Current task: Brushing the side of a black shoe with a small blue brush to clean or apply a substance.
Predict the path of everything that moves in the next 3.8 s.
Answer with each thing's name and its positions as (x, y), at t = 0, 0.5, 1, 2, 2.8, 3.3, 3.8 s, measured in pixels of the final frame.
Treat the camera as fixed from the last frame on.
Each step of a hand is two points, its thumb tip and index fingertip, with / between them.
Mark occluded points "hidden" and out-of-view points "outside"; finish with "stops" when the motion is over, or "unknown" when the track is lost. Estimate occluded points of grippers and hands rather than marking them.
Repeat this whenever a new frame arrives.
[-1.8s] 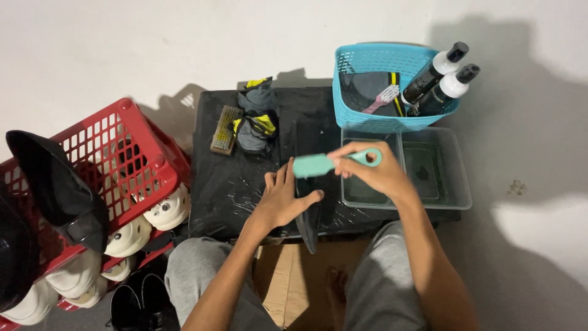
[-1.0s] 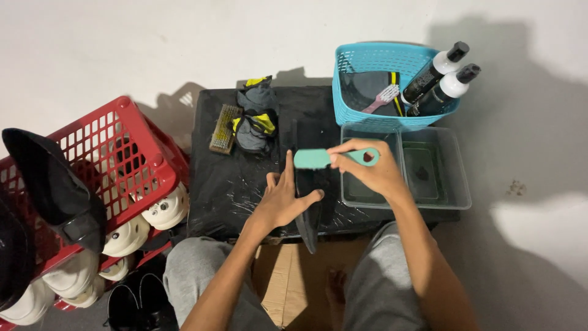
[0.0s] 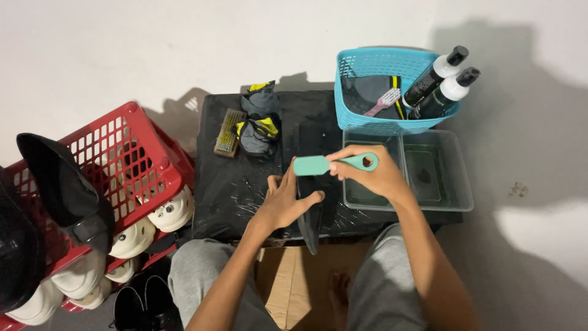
mint green brush: (334, 164) (334, 152) (331, 162) (333, 150) (325, 161) (324, 159) (340, 146)
right hand: (333, 169)/(329, 158) (332, 158)/(329, 147) (328, 166)/(323, 156) (330, 156)/(327, 146) (323, 164)/(317, 154) (322, 163)/(317, 153) (335, 148)/(331, 140)

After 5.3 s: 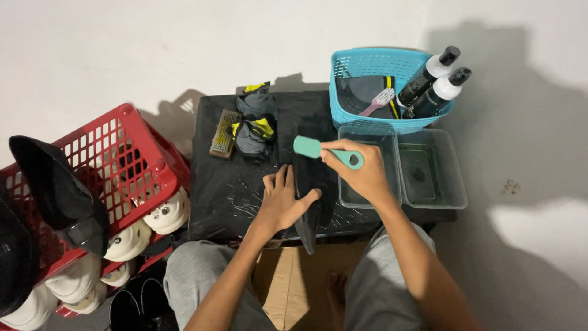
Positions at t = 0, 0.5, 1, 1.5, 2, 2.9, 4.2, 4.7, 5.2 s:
mint green brush: (327, 153) (321, 162) (321, 155) (322, 163) (329, 161) (339, 151) (340, 150) (346, 150) (342, 160)
right hand: (325, 155)/(321, 148) (321, 164)/(315, 156) (319, 158)/(317, 150) (320, 161)/(317, 159) (326, 161)/(323, 161) (336, 151)/(332, 145) (340, 150)/(333, 143) (344, 149)/(338, 143) (339, 160)/(334, 154)

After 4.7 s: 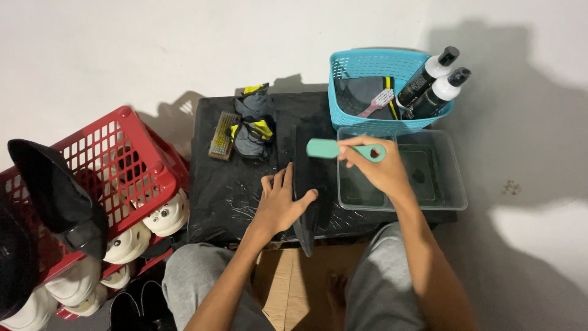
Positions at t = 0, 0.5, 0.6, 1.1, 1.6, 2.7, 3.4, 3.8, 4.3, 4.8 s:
mint green brush: (345, 151) (340, 161) (344, 151) (334, 161) (323, 156) (332, 157) (334, 155) (328, 161) stops
right hand: (342, 150)/(337, 144) (337, 161)/(333, 154) (338, 151)/(335, 145) (332, 162)/(326, 156) (323, 156)/(315, 151) (331, 160)/(326, 153) (332, 156)/(327, 151) (325, 163)/(320, 155) (321, 172)/(319, 160) (323, 169)/(320, 157)

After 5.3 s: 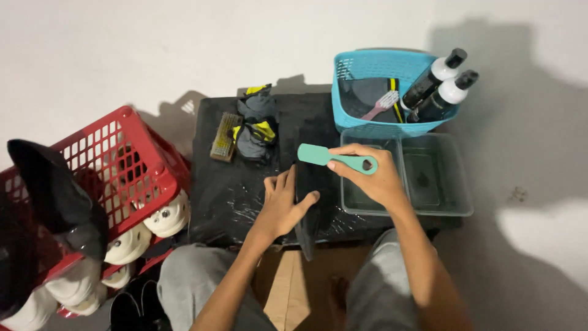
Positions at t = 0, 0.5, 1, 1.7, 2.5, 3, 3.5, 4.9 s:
right hand: (332, 166)/(331, 154) (330, 169)/(328, 156) (332, 175)/(327, 162) (327, 167)/(320, 158) (327, 165)/(320, 160) (327, 160)/(323, 154) (323, 162)/(319, 159) (326, 167)/(322, 164)

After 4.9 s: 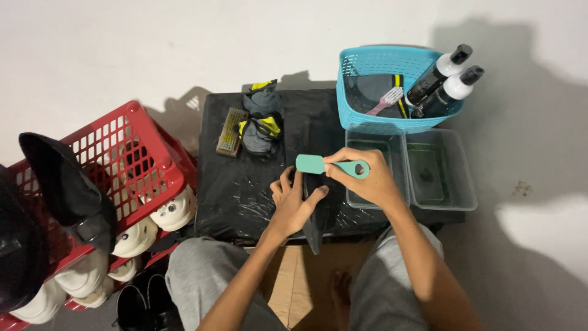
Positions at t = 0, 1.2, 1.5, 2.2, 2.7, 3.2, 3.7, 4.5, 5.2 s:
mint green brush: (332, 166) (336, 157) (334, 157) (330, 168) (340, 159) (335, 164) (337, 167) (336, 162) (351, 150)
right hand: (329, 166)/(325, 163) (334, 160)/(329, 152) (333, 159)/(328, 154) (329, 170)/(323, 167) (336, 160)/(332, 154) (332, 167)/(328, 159) (333, 169)/(331, 168) (331, 166)/(328, 158) (346, 150)/(343, 144)

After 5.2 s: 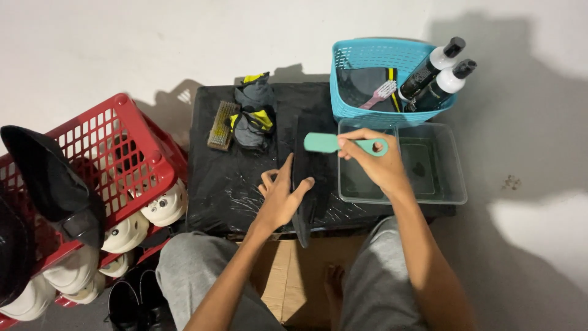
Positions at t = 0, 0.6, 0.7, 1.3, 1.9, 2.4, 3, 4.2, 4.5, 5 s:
mint green brush: (345, 144) (345, 145) (341, 153) (335, 152) (332, 150) (335, 152) (337, 155) (342, 151) (339, 149) (335, 151)
left hand: (311, 179)/(291, 158) (312, 178)/(292, 158) (312, 178)/(291, 156) (308, 182)/(291, 147) (302, 183)/(289, 147) (301, 183)/(289, 149) (302, 183)/(291, 148) (301, 182)/(288, 143) (300, 180)/(290, 145) (303, 181)/(293, 146)
right hand: (340, 144)/(337, 139) (340, 146)/(337, 141) (336, 154)/(332, 147) (344, 158)/(330, 144) (338, 155)/(328, 144) (343, 156)/(334, 144) (346, 159)/(337, 149) (343, 157)/(338, 146) (339, 154)/(334, 142) (334, 152)/(328, 147)

